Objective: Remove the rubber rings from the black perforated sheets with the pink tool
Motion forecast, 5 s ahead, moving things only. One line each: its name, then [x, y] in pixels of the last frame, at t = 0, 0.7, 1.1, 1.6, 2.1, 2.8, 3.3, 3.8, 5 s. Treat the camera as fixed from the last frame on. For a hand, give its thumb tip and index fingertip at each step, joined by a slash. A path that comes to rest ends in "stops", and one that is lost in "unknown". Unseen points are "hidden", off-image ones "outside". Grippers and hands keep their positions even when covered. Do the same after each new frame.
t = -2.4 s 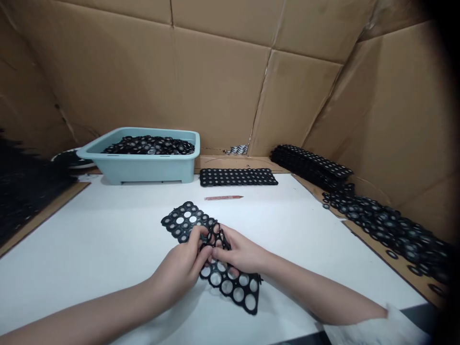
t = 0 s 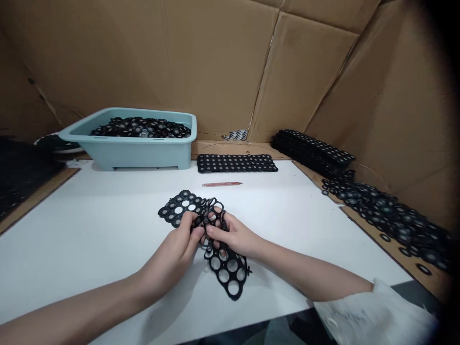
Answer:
handful of black rubber rings: hidden hidden hidden hidden hidden [191, 222] [181, 215] [174, 258] [205, 299]
left hand: [202, 226]/[201, 231] [199, 220]/[198, 229] [198, 223]/[196, 229] [195, 225]/[194, 230] [195, 225]/[194, 231] [193, 221]/[193, 224] [190, 201]/[184, 214] [179, 245]/[184, 245] [198, 283]/[203, 297]
right hand: [206, 228]/[206, 228] [204, 231]/[205, 231] [207, 233]/[208, 234] [213, 235]/[206, 230] [212, 239]/[206, 228] [214, 240]/[206, 232] [210, 232]/[204, 219] [212, 234]/[206, 222] [209, 240]/[207, 222]

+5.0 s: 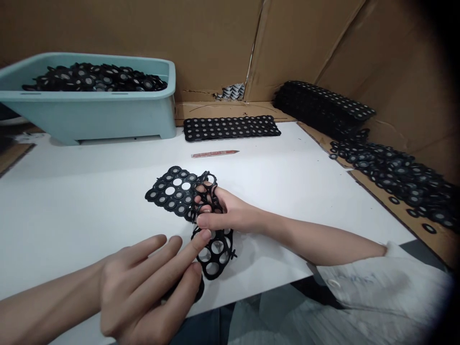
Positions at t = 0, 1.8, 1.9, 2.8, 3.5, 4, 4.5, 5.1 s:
handful of black rubber rings: [195, 287] hidden hidden [170, 196] [159, 195] [148, 221] hidden hidden
right hand: [196, 222]/[195, 199] [206, 189]/[212, 197] stops

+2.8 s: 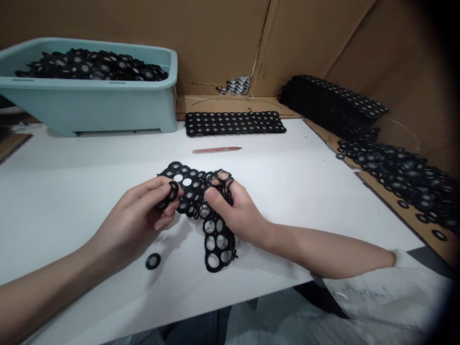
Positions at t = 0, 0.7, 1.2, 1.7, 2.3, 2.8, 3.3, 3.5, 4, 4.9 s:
handful of black rubber rings: [169, 194] [157, 192] [144, 220] hidden hidden hidden hidden hidden hidden hidden
left hand: [175, 190]/[174, 200] [162, 179]/[167, 190] [168, 204]/[152, 223] [172, 232]/[181, 232] [176, 283]/[160, 262] [177, 270]/[156, 273] [167, 250]/[152, 266] [163, 250]/[182, 243] [165, 231]/[191, 218] [161, 234]/[188, 222]
right hand: [205, 191]/[213, 195] [206, 189]/[214, 196] [204, 191]/[211, 194] [203, 190]/[211, 195] [204, 188]/[211, 194] [204, 188]/[211, 193] [194, 206]/[201, 202] [189, 218]/[196, 209] [189, 218]/[196, 211] [189, 221]/[202, 212]

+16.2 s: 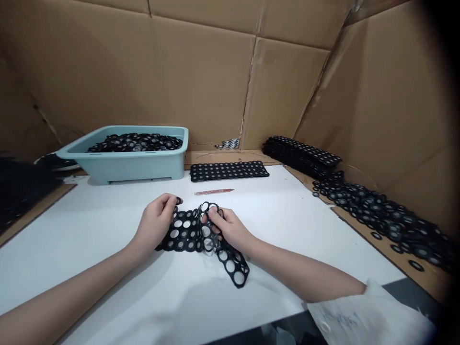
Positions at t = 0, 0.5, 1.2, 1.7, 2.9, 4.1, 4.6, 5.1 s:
black perforated rubber sheet: [204, 234] [207, 245] [205, 246] [203, 249] [203, 246] [206, 239] [204, 237] [207, 233]
left hand: [177, 199]/[180, 206] [193, 217]/[192, 228] [195, 223]/[193, 232] [195, 225]/[193, 238] [196, 233]/[193, 243] [178, 209]/[174, 223] [195, 227]/[196, 241] [174, 207]/[171, 223]
right hand: [208, 209]/[204, 224] [196, 233]/[196, 230] [194, 236]/[193, 241] [197, 233]/[208, 246] [201, 222]/[202, 234] [201, 222]/[207, 223] [202, 224]/[206, 221] [208, 216]/[212, 213]

